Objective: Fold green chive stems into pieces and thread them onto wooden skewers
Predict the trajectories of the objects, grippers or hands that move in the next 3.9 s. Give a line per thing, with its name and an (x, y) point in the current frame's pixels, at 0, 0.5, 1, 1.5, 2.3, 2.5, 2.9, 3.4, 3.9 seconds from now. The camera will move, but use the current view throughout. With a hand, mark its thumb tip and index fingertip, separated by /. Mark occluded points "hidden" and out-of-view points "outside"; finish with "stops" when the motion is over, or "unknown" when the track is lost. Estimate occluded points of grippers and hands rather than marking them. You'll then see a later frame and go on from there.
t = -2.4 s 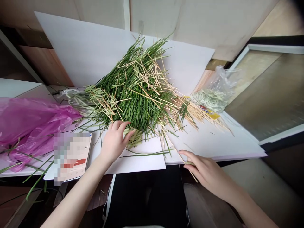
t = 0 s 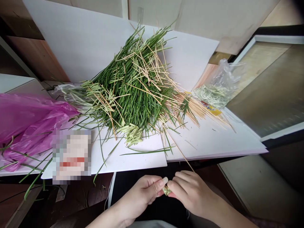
pale green stem piece: (166, 190) (201, 154) (179, 165) (173, 171) (176, 176) (176, 177) (183, 182) (181, 189) (170, 198)
left hand: (169, 178)/(158, 195) (136, 154)/(129, 171) (142, 140)/(144, 127) (166, 218)/(167, 220) outside (164, 225)/(165, 227) (155, 177)/(158, 169) (148, 179)/(159, 182) (171, 206)/(172, 192)
right hand: (168, 185)/(174, 195) (199, 156)/(198, 161) (181, 166)/(175, 159) (173, 172)/(169, 163) (177, 178)/(173, 168) (177, 178)/(174, 168) (183, 183)/(180, 172) (180, 190)/(178, 180) (175, 197)/(162, 187)

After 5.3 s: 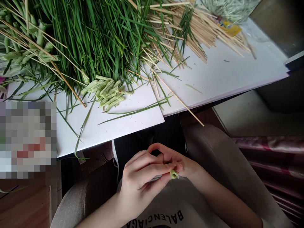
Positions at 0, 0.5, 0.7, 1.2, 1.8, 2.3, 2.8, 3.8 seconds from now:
pale green stem piece: (174, 174) (175, 175) (167, 170) (143, 148) (151, 162) (153, 166) (150, 128) hidden
left hand: (171, 173)/(176, 169) (170, 173)/(175, 169) (164, 169)/(167, 165) (147, 152)/(147, 150) (149, 160)/(152, 153) (150, 164)/(155, 157) (143, 153)/(141, 141) (118, 153)/(125, 151)
right hand: (179, 168)/(147, 155) (178, 168)/(146, 154) (173, 161)/(148, 158) (144, 155)/(148, 168) (145, 157)/(142, 169) (145, 158)/(144, 170) (150, 125)/(149, 134) (202, 152)/(190, 142)

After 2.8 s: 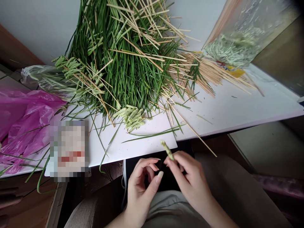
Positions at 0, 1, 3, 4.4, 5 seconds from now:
pale green stem piece: (168, 151) hidden hidden (164, 111) (155, 120)
left hand: (161, 174)/(159, 161) (134, 170)/(140, 169) unknown
right hand: (168, 149)/(166, 156) (218, 184)/(204, 171) (169, 102)/(163, 107) (164, 106)/(161, 108) (161, 115)/(158, 116)

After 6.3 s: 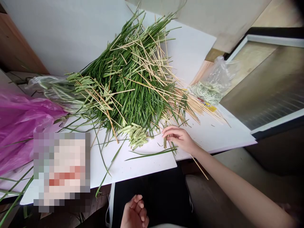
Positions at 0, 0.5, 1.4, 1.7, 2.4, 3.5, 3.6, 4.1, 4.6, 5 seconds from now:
pale green stem piece: (165, 142) (164, 144) (162, 140) (162, 138) (165, 138) (173, 144) (173, 145) (171, 148) (169, 151) (168, 151)
right hand: (166, 137)/(162, 139) (165, 138)/(162, 140) (166, 135)/(164, 136) (168, 133)/(165, 134) (174, 136)/(172, 136) (177, 148)/(176, 148) (177, 149)/(176, 149) (175, 151)/(176, 151) (172, 151)/(175, 148) (171, 151)/(174, 149)

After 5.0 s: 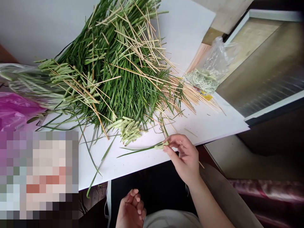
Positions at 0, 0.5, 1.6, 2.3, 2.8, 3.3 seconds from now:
pale green stem piece: (161, 146) (166, 155) (163, 154) (158, 136) stops
left hand: (133, 190)/(136, 192) (133, 191)/(136, 191) (133, 191)/(136, 191) (132, 187)/(140, 186) (158, 200)/(163, 196) (154, 194)/(161, 198)
right hand: (165, 146)/(168, 144) (167, 150)/(167, 155) (165, 151)/(164, 157) (184, 145)/(179, 141) (202, 163)/(200, 158) (155, 134)/(152, 134)

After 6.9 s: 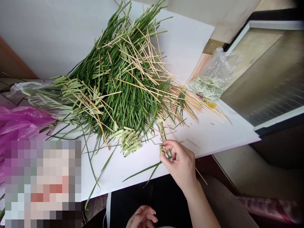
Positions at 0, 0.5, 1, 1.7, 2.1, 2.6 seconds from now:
pale green stem piece: (163, 150) (163, 150) (162, 157) (162, 158) (162, 157) (165, 158)
right hand: (166, 149)/(163, 147) (166, 150)/(163, 147) (165, 154)/(163, 155) (164, 155)/(162, 155) (164, 154)/(162, 155) (165, 157)/(164, 156)

